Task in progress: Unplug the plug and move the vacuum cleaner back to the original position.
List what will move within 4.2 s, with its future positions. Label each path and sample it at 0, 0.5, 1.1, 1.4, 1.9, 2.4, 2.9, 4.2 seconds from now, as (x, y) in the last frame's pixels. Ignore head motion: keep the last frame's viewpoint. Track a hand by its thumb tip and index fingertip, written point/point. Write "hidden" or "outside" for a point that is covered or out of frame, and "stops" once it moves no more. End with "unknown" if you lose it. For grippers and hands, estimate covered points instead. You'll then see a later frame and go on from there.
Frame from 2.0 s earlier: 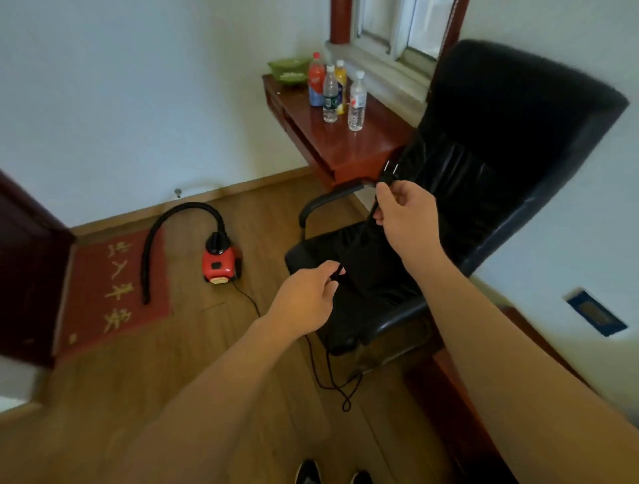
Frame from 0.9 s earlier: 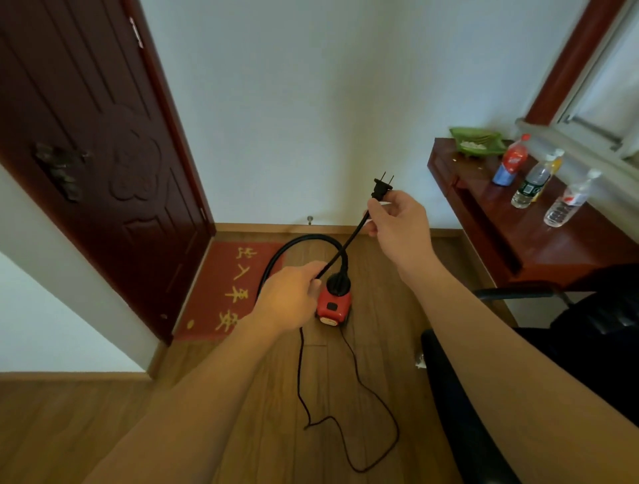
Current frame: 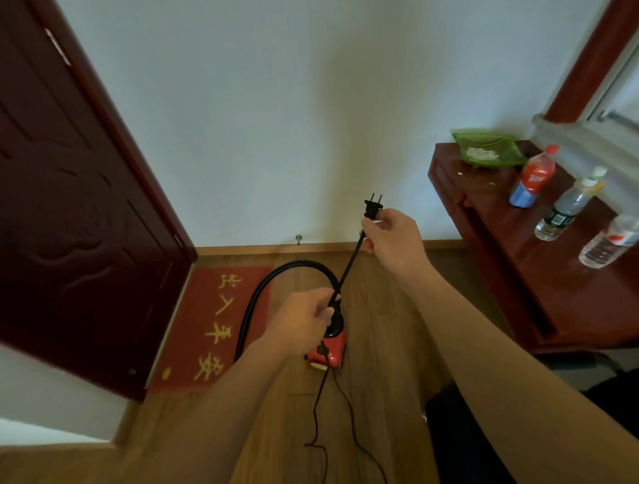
black power cord with plug: (371, 210) (339, 204) (337, 241) (337, 269) (334, 299) (335, 306) stops
left hand: (328, 306)/(339, 298) (317, 270)/(321, 273) (325, 287)/(324, 289) (333, 303)/(333, 310) (326, 333)/(327, 336) (323, 335)/(326, 340) (323, 334)/(325, 340) (327, 282)/(334, 268)
right hand: (366, 216)/(367, 212) (333, 208)/(335, 207) (332, 244)/(334, 240) (334, 272)/(335, 270) (331, 301)/(332, 299) (331, 309)/(333, 307) (330, 309)/(334, 307) (330, 312)/(327, 314)

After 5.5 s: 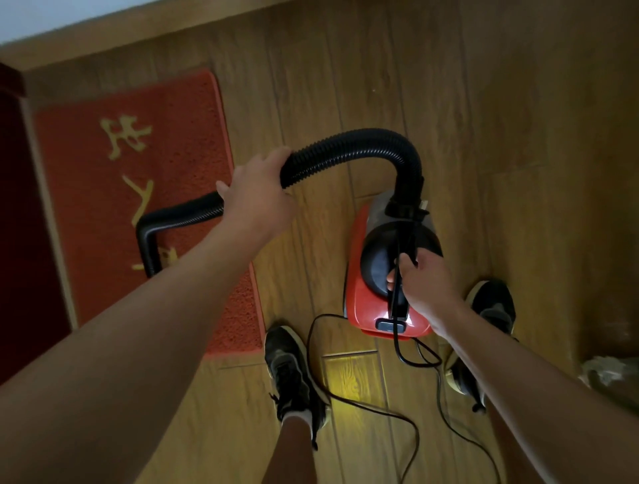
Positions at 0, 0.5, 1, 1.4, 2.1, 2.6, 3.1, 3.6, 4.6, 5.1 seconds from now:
red vacuum cleaner with black hose: (389, 269) (386, 269) (357, 198) hidden hidden hidden hidden hidden hidden hidden
black power cord with plug: (419, 219) (438, 202) outside hidden hidden hidden hidden hidden hidden hidden
left hand: (280, 196)/(293, 154) (260, 217)/(263, 195) outside unknown
right hand: (404, 254)/(391, 264) (411, 244)/(390, 259) (422, 88)/(367, 151) unknown

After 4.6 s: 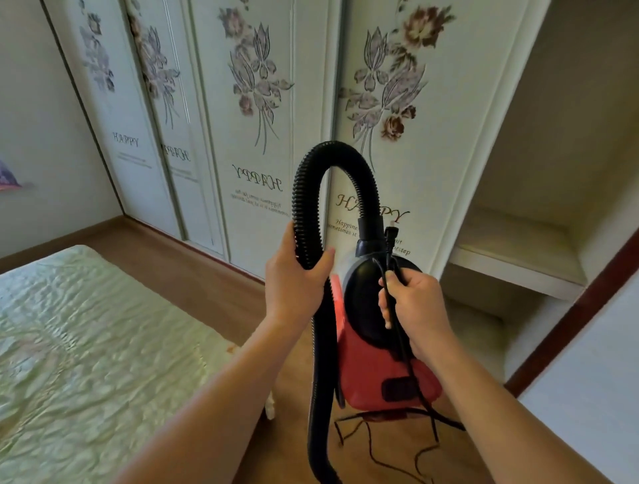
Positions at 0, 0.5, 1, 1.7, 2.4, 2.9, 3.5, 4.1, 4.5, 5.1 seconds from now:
red vacuum cleaner with black hose: (381, 334) (316, 227) (284, 182) (202, 163) (158, 142) (125, 135) (95, 135) (98, 157) (96, 182) (106, 203)
black power cord with plug: (390, 237) (326, 171) (278, 147) (191, 137) (145, 122) (113, 116) (91, 120) (95, 152) (99, 180) (108, 200)
left hand: (330, 246)/(311, 231) (288, 177)/(279, 170) (253, 151)/(245, 143) (170, 137)/(162, 130) (128, 120)/(119, 116) (94, 118)/(81, 111) (72, 122)/(60, 114) (75, 152)/(68, 150) (77, 179)/(72, 180) (88, 201)/(85, 202)
right hand: (386, 273)/(378, 290) (325, 195)/(318, 203) (280, 164)/(278, 170) (196, 150)/(196, 156) (149, 132)/(150, 137) (117, 126)/(117, 128) (94, 129)/(93, 130) (98, 158)/(96, 158) (101, 183)/(100, 184) (110, 203)/(108, 205)

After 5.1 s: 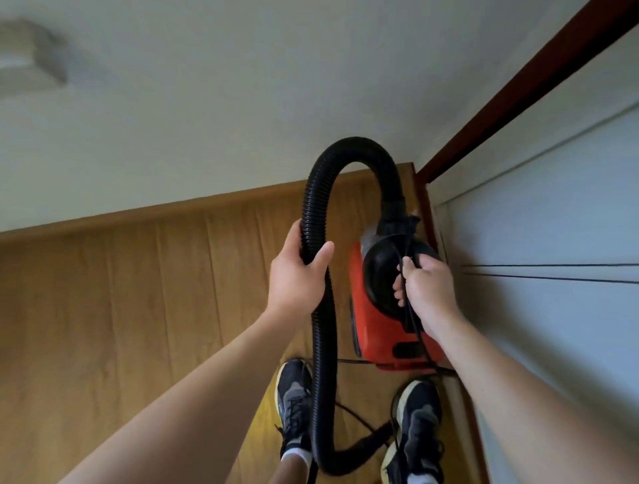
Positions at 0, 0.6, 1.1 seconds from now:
red vacuum cleaner with black hose: (393, 297) (381, 270) (381, 270)
black power cord with plug: (411, 226) (395, 211) (387, 212)
left hand: (326, 240)/(315, 220) (325, 226)/(306, 202) (319, 229)/(298, 207)
right hand: (407, 260)/(396, 272) (391, 241)/(381, 251) (384, 240)/(375, 249)

